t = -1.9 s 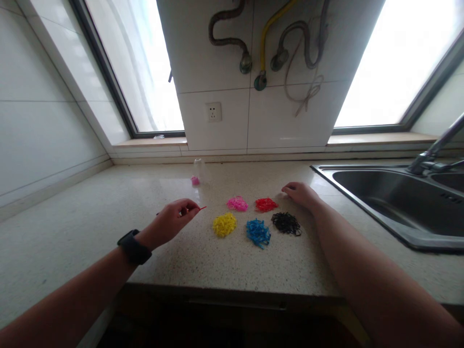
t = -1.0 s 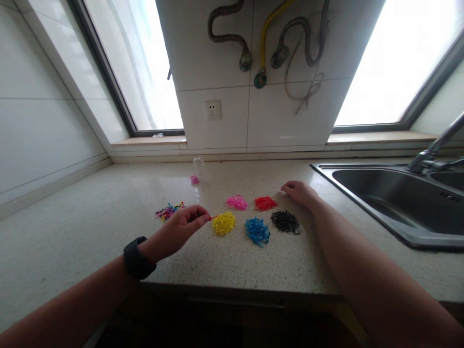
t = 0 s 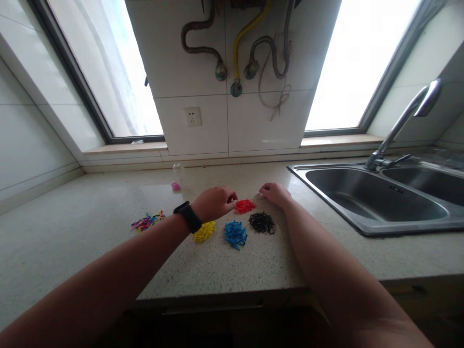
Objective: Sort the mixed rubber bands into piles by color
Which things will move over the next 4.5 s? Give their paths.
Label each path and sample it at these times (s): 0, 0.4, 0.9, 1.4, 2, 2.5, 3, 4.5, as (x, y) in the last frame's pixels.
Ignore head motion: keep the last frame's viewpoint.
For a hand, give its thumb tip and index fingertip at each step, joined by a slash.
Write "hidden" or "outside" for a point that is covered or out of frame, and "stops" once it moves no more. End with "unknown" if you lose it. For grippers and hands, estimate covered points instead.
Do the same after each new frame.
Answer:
left hand: (237, 203)/(235, 204) (242, 201)/(239, 202) (232, 231)/(230, 231) (219, 299)/(224, 294) (220, 301)/(223, 294) (221, 304)/(223, 293) (223, 304)/(224, 291) (222, 305)/(227, 290)
right hand: (261, 190)/(261, 191) (261, 190)/(261, 192) (261, 190)/(261, 192) (261, 191)/(261, 193) (260, 192)/(260, 193) (200, 199)/(199, 199) (171, 216)/(174, 215) (172, 213)/(175, 211)

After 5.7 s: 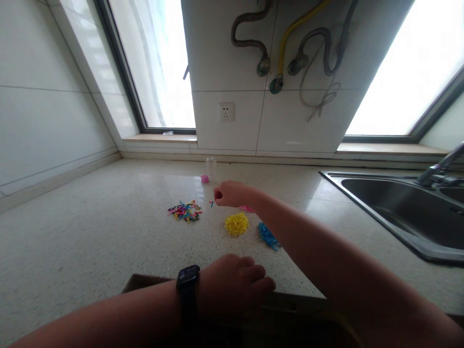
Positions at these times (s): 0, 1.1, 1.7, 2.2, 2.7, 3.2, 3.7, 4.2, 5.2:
red rubber band: (212, 202) (256, 227) (254, 232) (258, 231) (276, 213) (305, 189) (282, 198) (281, 202) hidden
blue rubber band: (212, 204) (254, 230) (252, 235) (253, 234) (253, 235) (253, 238) (254, 239) (255, 240) (257, 235)
left hand: (263, 304)/(265, 291) (253, 235)/(255, 239) (257, 238)/(253, 241) (255, 238)/(249, 241) (255, 240)/(250, 242) (254, 241)/(249, 244) (254, 244)/(250, 247) (255, 245)/(251, 248) (257, 240)/(253, 244)
right hand: (219, 202)/(218, 202) (257, 229)/(257, 229) (257, 234)/(256, 233) (263, 235)/(263, 234) (278, 216)/(277, 216) (306, 192)/(306, 194) (286, 200)/(285, 201) stops

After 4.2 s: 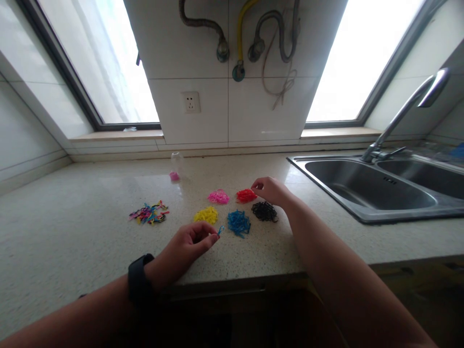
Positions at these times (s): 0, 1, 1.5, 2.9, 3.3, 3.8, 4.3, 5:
left hand: (219, 236)/(217, 240) (220, 231)/(219, 236) (226, 236)/(223, 238) (225, 246)/(231, 239) (225, 263)/(219, 268) (226, 265)/(218, 270) stops
right hand: (254, 190)/(253, 190) (254, 187)/(253, 188) (253, 187)/(252, 189) (256, 186)/(255, 187) (258, 183)/(258, 185) (261, 181)/(261, 186) (267, 216)/(262, 199) (266, 225)/(257, 200)

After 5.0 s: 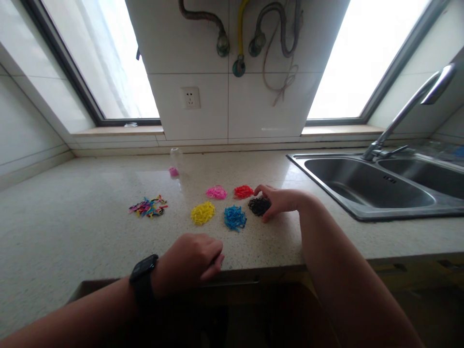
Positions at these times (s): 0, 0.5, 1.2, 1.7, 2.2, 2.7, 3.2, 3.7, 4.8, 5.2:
red rubber band: hidden hidden hidden hidden hidden (165, 203) (179, 197) (209, 208) (241, 188) (242, 185)
left hand: (221, 257)/(213, 262) (220, 257)/(213, 262) (220, 257)/(214, 259) (208, 234)/(199, 238) (160, 199)/(159, 201) (163, 205)/(161, 207) (178, 199)/(177, 203) (207, 212)/(206, 212) (240, 189)/(242, 190) (239, 186)/(241, 187)
right hand: (263, 220)/(255, 196) (261, 182)/(261, 187) (263, 179)/(265, 172) (265, 176)/(264, 182) stops

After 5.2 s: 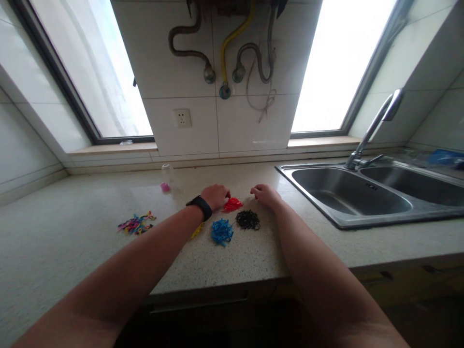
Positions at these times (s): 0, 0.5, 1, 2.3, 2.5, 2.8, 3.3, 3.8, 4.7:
left hand: (227, 199)/(229, 200) (226, 200)/(228, 199) (196, 200)/(196, 202) (126, 207)/(118, 219) stops
right hand: (253, 190)/(251, 195) (253, 190)/(251, 195) (253, 190)/(252, 195) (242, 188)/(241, 190) (210, 193)/(210, 194) (165, 214)/(165, 215) (154, 225)/(152, 225) (156, 225)/(157, 225) (208, 196)/(209, 195)

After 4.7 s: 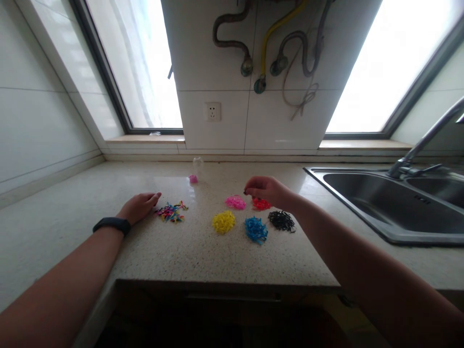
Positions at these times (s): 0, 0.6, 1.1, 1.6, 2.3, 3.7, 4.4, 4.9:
black rubber band: (246, 193) (287, 191) (294, 194) (286, 196) hidden (274, 209) (280, 202) (284, 214)
black rubber band: (246, 193) (287, 191) (294, 194) (286, 196) hidden (254, 243) (255, 247) (256, 247)
left hand: (161, 196)/(155, 206) (160, 200)/(158, 201) (158, 200)/(156, 201) (191, 195)/(183, 200) (255, 235)/(248, 234) (248, 244)/(250, 250) (250, 247)/(251, 252) (251, 249)/(250, 254)
right hand: (246, 192)/(245, 192) (286, 190)/(285, 193) (291, 193)/(289, 195) (284, 195)/(283, 197) (252, 226)/(251, 226) (276, 210)/(274, 207) (284, 204)/(284, 203) (289, 217)/(286, 216)

